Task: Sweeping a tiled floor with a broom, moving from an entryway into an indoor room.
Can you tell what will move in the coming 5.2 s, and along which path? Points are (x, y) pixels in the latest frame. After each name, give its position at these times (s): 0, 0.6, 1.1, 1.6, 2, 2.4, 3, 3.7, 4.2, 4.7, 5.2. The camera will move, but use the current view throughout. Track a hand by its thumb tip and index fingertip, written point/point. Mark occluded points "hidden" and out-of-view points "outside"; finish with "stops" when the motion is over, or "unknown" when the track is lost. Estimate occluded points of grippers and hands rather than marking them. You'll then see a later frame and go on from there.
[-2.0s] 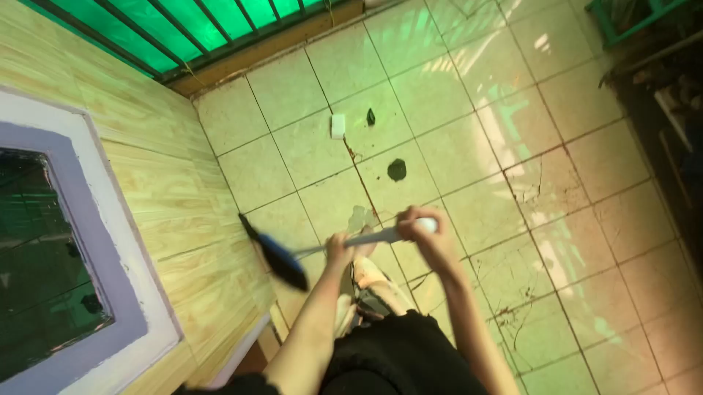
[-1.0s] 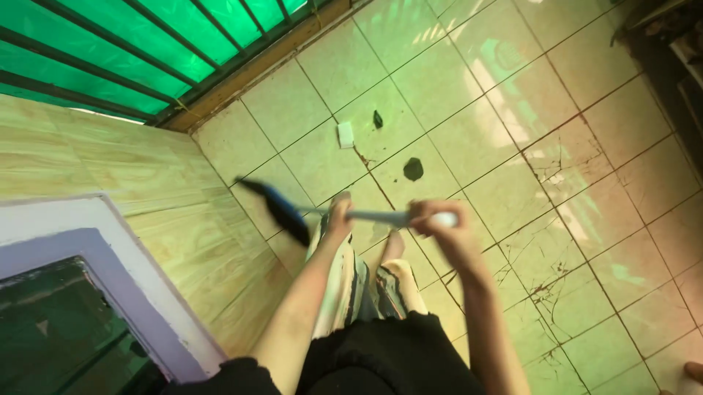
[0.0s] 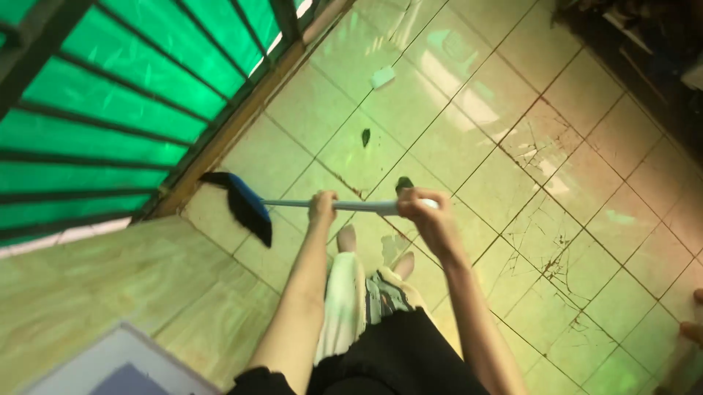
blue broom with black bristles: (321, 204) (482, 173) (528, 310) (452, 356) (420, 266) (437, 136) (380, 205) (429, 95) (483, 340) (517, 269) (629, 228)
left hand: (330, 203)/(333, 199) (496, 160)/(504, 157) (588, 324)/(549, 315) (486, 321)/(469, 323) (429, 260)/(418, 260) (461, 86)/(420, 91) (381, 100)/(370, 123) outside (505, 254)/(497, 276) (579, 197)/(552, 234) outside
right hand: (406, 205)/(412, 214) outside/(684, 292) (475, 284)/(503, 266) (435, 322)/(442, 327) (401, 251)/(405, 250) (411, 127)/(410, 131) (365, 200)/(367, 200) (399, 96)/(401, 96) (461, 329)/(461, 324) (485, 241)/(475, 232) (569, 181)/(564, 182)

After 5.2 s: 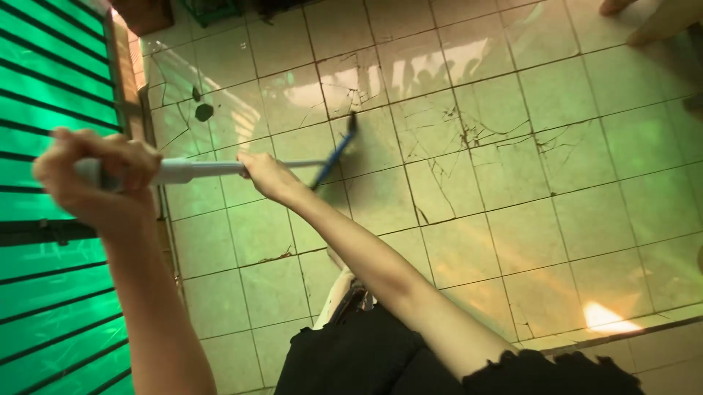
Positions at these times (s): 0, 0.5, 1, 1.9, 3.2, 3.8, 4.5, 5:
blue broom with black bristles: (255, 167) (396, 242) (246, 156) (508, 222) (567, 238) (621, 193) (630, 131) (642, 60)
left hand: (76, 129)/(110, 176) (333, 192)/(331, 212) (155, 139)/(172, 175) (478, 165)/(473, 184) (545, 205)/(548, 218) outside/(680, 203) (678, 61)/(661, 82) outside
right hand: (243, 163)/(247, 164) (388, 232)/(386, 232) (239, 161)/(240, 158) (480, 225)/(479, 225) (520, 241)/(523, 229) (529, 193)/(529, 195) (567, 149)/(563, 149) (558, 102)/(554, 101)

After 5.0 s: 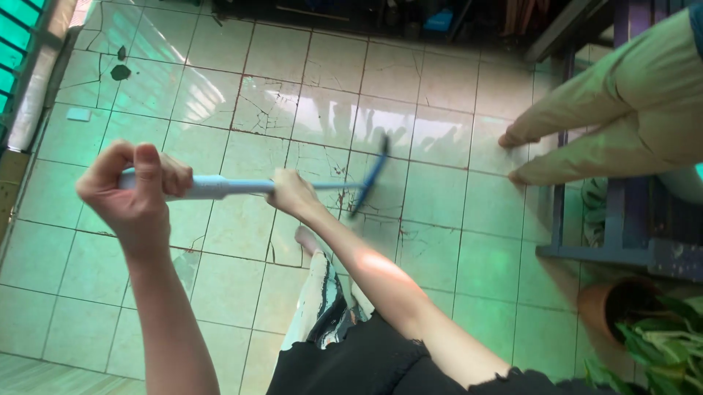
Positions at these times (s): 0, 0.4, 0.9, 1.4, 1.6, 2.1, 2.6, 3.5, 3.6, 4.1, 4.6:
blue broom with black bristles: (286, 187) (318, 210) (113, 83) (262, 97) (189, 48) outside (175, 40) outside outside outside outside
left hand: (157, 146)/(170, 176) (245, 166)/(253, 183) outside (175, 51)/(180, 67) outside outside outside outside outside outside outside
right hand: (274, 194)/(276, 193) (316, 212)/(318, 211) (138, 114)/(138, 117) (268, 133)/(276, 127) (203, 89)/(211, 92) (66, 1)/(72, 6) (195, 85)/(203, 80) outside outside outside outside

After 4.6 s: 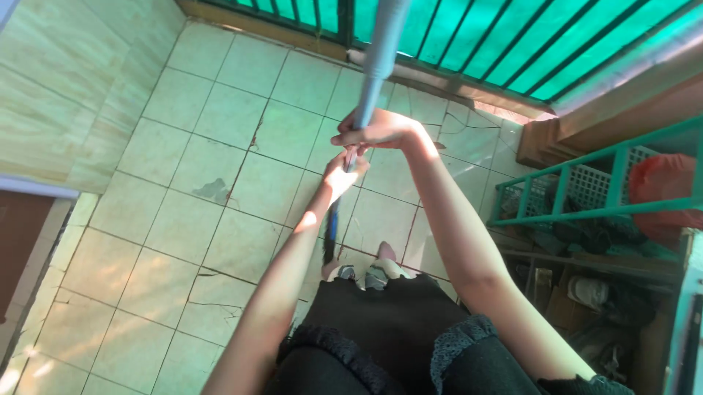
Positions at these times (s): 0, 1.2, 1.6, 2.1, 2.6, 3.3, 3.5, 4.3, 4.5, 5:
blue broom with black bristles: (351, 159) (433, 169) (408, 193) (428, 169) (586, 111) (354, 102) (439, 74) (358, 64) (415, 63) (537, 70)
round dark leaf: (417, 145) (417, 145) (447, 81) (455, 100) (455, 100) (455, 100) (455, 100) (455, 100) (455, 100) (493, 51)
small narrow dark leaf: (439, 145) (439, 145) (439, 145) (439, 145) (479, 139) (471, 136) stops
left hand: (365, 171)/(355, 144) (457, 180)/(452, 182) (422, 200)/(419, 204) (425, 190)/(417, 189) (594, 138)/(569, 149) (378, 127)/(376, 127) (443, 117)/(440, 114) (365, 101)/(356, 91) (417, 97)/(411, 90) (545, 118)/(528, 123)
right hand: (335, 147)/(351, 148) (457, 189)/(472, 191) (565, 151)/(562, 163) (520, 141)/(516, 150) outside (423, 73)/(423, 71) (514, 21)/(515, 22) (435, 54)/(437, 55) (490, 50)/(489, 50) (683, 53)/(676, 54)

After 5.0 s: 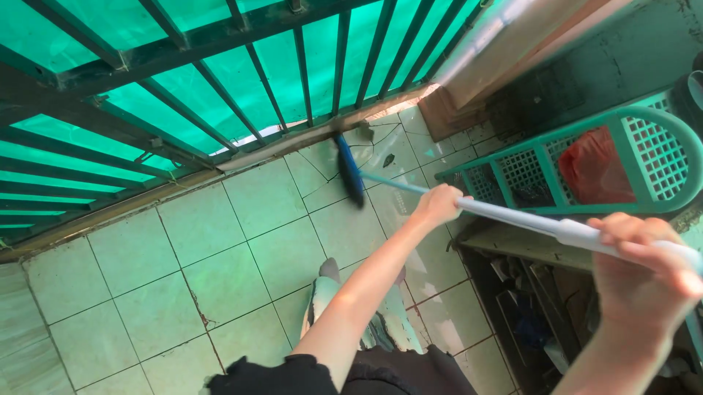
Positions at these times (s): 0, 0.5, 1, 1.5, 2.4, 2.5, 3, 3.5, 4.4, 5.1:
blue broom with black bristles: (445, 199) (401, 226) (502, 193) (456, 219) (565, 81) (545, 105) (517, 84) (569, 81) (556, 173) (267, 365)
round dark leaf: (366, 133) (411, 144) hidden hidden hidden hidden hidden hidden hidden hidden
left hand: (470, 200)/(457, 206) (415, 222)/(410, 225) (520, 195)/(502, 199) (459, 212)/(458, 216) (538, 93)/(527, 99) (522, 116)/(511, 121) (497, 94)/(490, 91) (548, 94)/(535, 99) (537, 162)/(529, 167) (287, 307)/(284, 307)
right hand: (624, 256)/(619, 261) (513, 261)/(518, 261) (685, 304)/(674, 296) (623, 167)/(619, 190) outside outside (691, 21)/(687, 33) outside outside (351, 355)/(366, 360)

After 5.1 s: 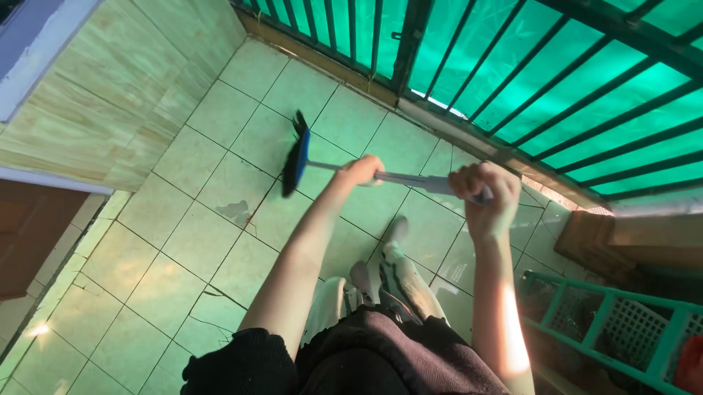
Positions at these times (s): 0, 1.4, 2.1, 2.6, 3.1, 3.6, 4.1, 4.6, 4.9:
blue broom with black bristles: (365, 173) (479, 143) (511, 169) (672, 229) (495, 203) (240, 211) (401, 205) (377, 243) (221, 285)
left hand: (381, 182)/(379, 181) (491, 176)/(483, 178) (497, 200)/(490, 200) (659, 262)/(642, 258) (506, 219)/(507, 213) (258, 213)/(242, 205) (434, 205)/(421, 211) (398, 252)/(401, 238) (245, 273)/(237, 275)
right hand: (489, 170)/(483, 192) (624, 161)/(603, 174) outside/(671, 210) outside outside (322, 196)/(322, 210) (518, 204)/(515, 229) (577, 257)/(562, 276) (291, 257)/(287, 265)

